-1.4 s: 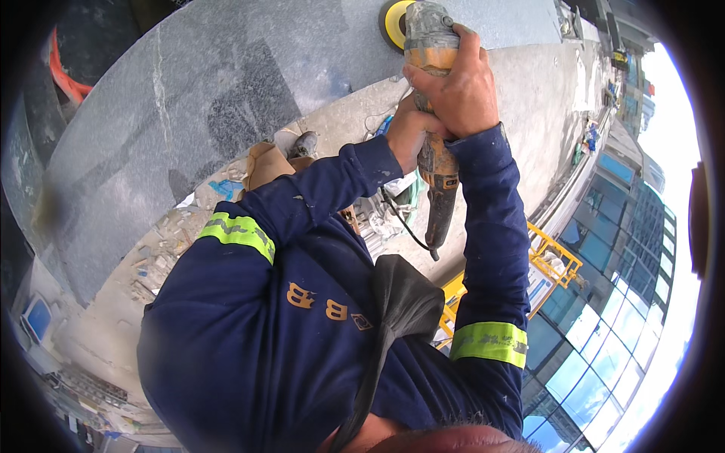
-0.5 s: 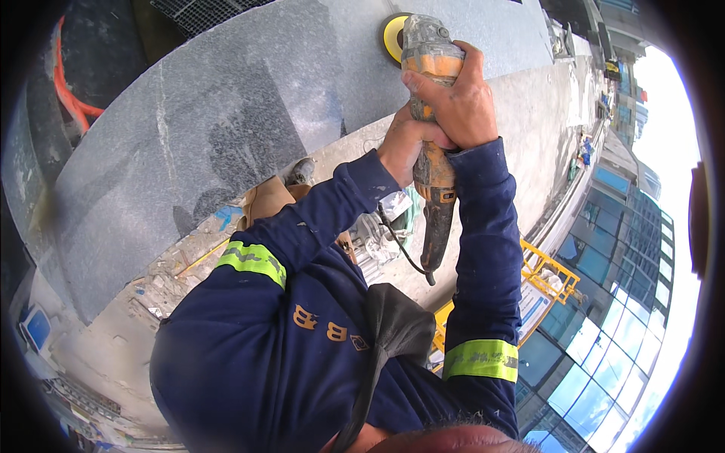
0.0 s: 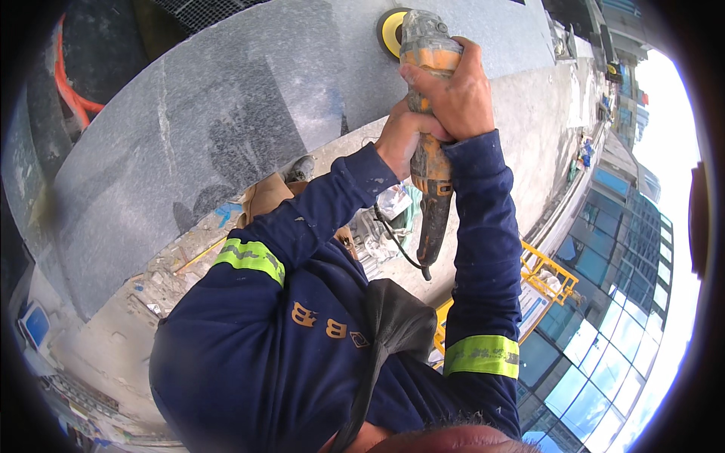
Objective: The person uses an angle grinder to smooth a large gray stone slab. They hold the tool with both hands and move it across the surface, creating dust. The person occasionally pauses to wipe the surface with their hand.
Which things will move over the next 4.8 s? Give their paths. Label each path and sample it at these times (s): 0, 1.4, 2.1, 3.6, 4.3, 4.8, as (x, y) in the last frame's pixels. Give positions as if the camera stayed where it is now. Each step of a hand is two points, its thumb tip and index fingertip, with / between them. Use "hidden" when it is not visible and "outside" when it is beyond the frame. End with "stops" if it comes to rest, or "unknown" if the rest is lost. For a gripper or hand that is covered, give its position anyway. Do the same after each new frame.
orange and gray angle grinder: (431, 120) (407, 147) (449, 156) (478, 201) (464, 208) (461, 206)
left hand: (438, 131)/(451, 109) (422, 172)/(432, 133) (452, 182)/(469, 138) (432, 232)/(463, 199) (322, 5)/outside (318, 31)/(331, 1)
right hand: (402, 74)/(452, 46) (382, 117)/(430, 72) (435, 112)/(486, 90) (492, 198)/(480, 182) (505, 203)/(496, 187) (505, 200)/(494, 182)

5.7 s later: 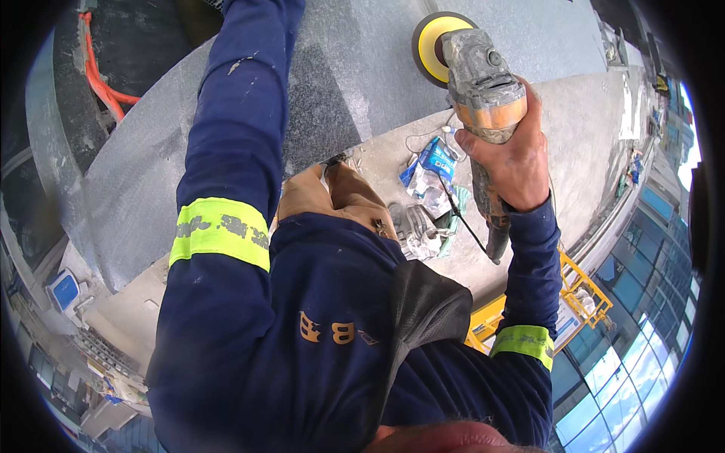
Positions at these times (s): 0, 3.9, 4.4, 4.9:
orange and gray angle grinder: (489, 136) (473, 99) (469, 101) (490, 106)
right hand: (463, 132)/(514, 79) (440, 96)/(485, 39) (435, 98)/(480, 38) (461, 99)/(511, 50)

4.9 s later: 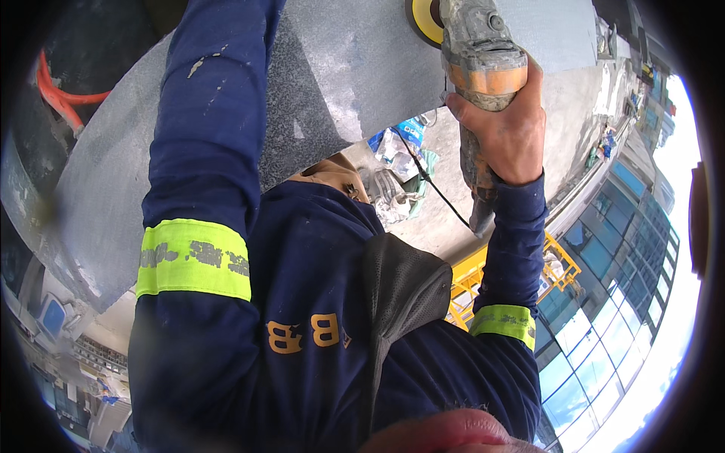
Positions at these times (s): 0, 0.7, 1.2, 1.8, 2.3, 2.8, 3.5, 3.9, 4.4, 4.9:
orange and gray angle grinder: (485, 108) (506, 129) (468, 83) (462, 76) (434, 56) (436, 49) (428, 51) (423, 42) (429, 43) (407, 40)
right hand: (455, 98)/(515, 52) (477, 116)/(536, 79) (438, 77)/(498, 20) (431, 64)/(497, 8) (399, 53)/outside (401, 44)/outside (392, 41)/outside (387, 35)/outside (390, 36)/outside (371, 36)/outside

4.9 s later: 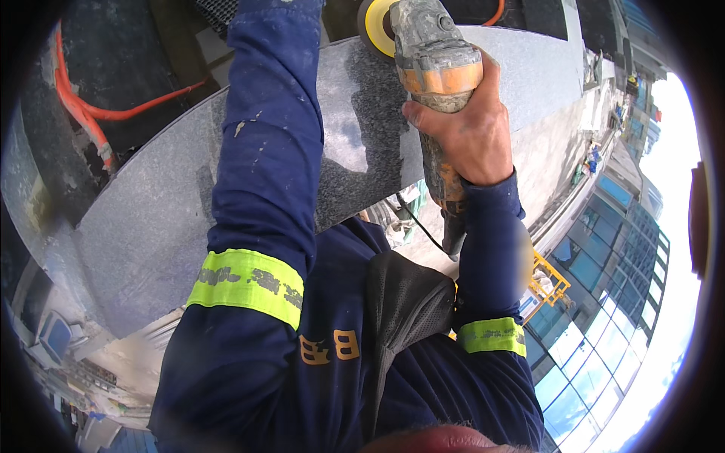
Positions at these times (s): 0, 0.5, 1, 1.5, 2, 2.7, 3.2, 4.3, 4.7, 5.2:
orange and gray angle grinder: (442, 111) (448, 112) (448, 113) (442, 120) (450, 116) (474, 121) (450, 123) (457, 123) (445, 129) (444, 132)
right hand: (414, 105)/(474, 52) (418, 106)/(478, 53) (416, 106)/(476, 51) (414, 113)/(472, 56) (422, 108)/(481, 59) (444, 111)/(497, 73) (418, 118)/(478, 63) (427, 116)/(485, 68) (421, 123)/(477, 70) (420, 128)/(476, 74)

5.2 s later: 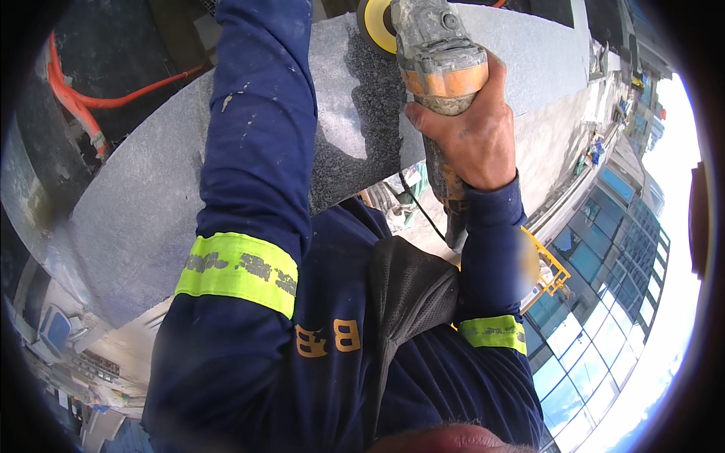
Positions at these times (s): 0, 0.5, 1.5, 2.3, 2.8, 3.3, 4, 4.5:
orange and gray angle grinder: (445, 112) (446, 113) (519, 198) (471, 150) (458, 140) (453, 134) (443, 127) (439, 127)
right hand: (419, 108)/(479, 53) (420, 108)/(479, 53) (536, 179)/(559, 160) (464, 125)/(509, 72) (440, 90)/(497, 38) (430, 76)/(496, 25) (419, 72)/(486, 19) (404, 71)/(477, 10)

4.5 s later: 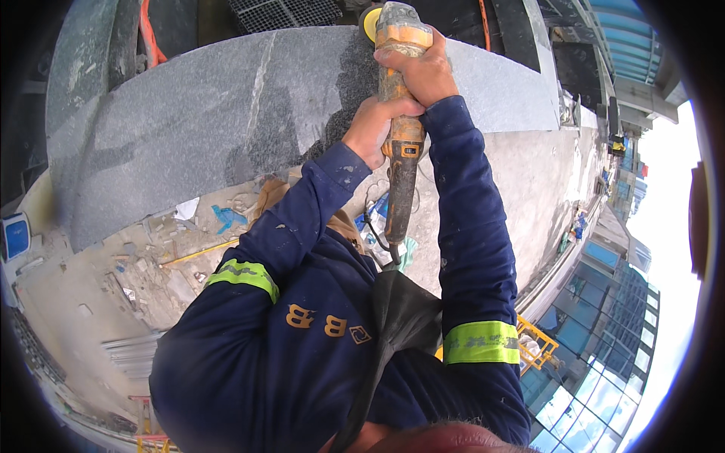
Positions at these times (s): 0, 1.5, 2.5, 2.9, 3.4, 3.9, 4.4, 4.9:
orange and gray angle grinder: (402, 102) (396, 107) (385, 108) (389, 112) (401, 113) (414, 113) (413, 109) (414, 107)
left hand: (416, 108)/(422, 106) (407, 109)/(413, 107) (395, 112)/(405, 109) (403, 117)/(410, 114) (412, 119)/(417, 115) (428, 116)/(435, 116) stops
right hand: (377, 58)/(429, 32) (368, 59)/(422, 31) (358, 67)/(412, 31) (365, 69)/(417, 37) (374, 72)/(426, 41) (395, 71)/(442, 45) (393, 67)/(442, 42) (393, 65)/(444, 41)

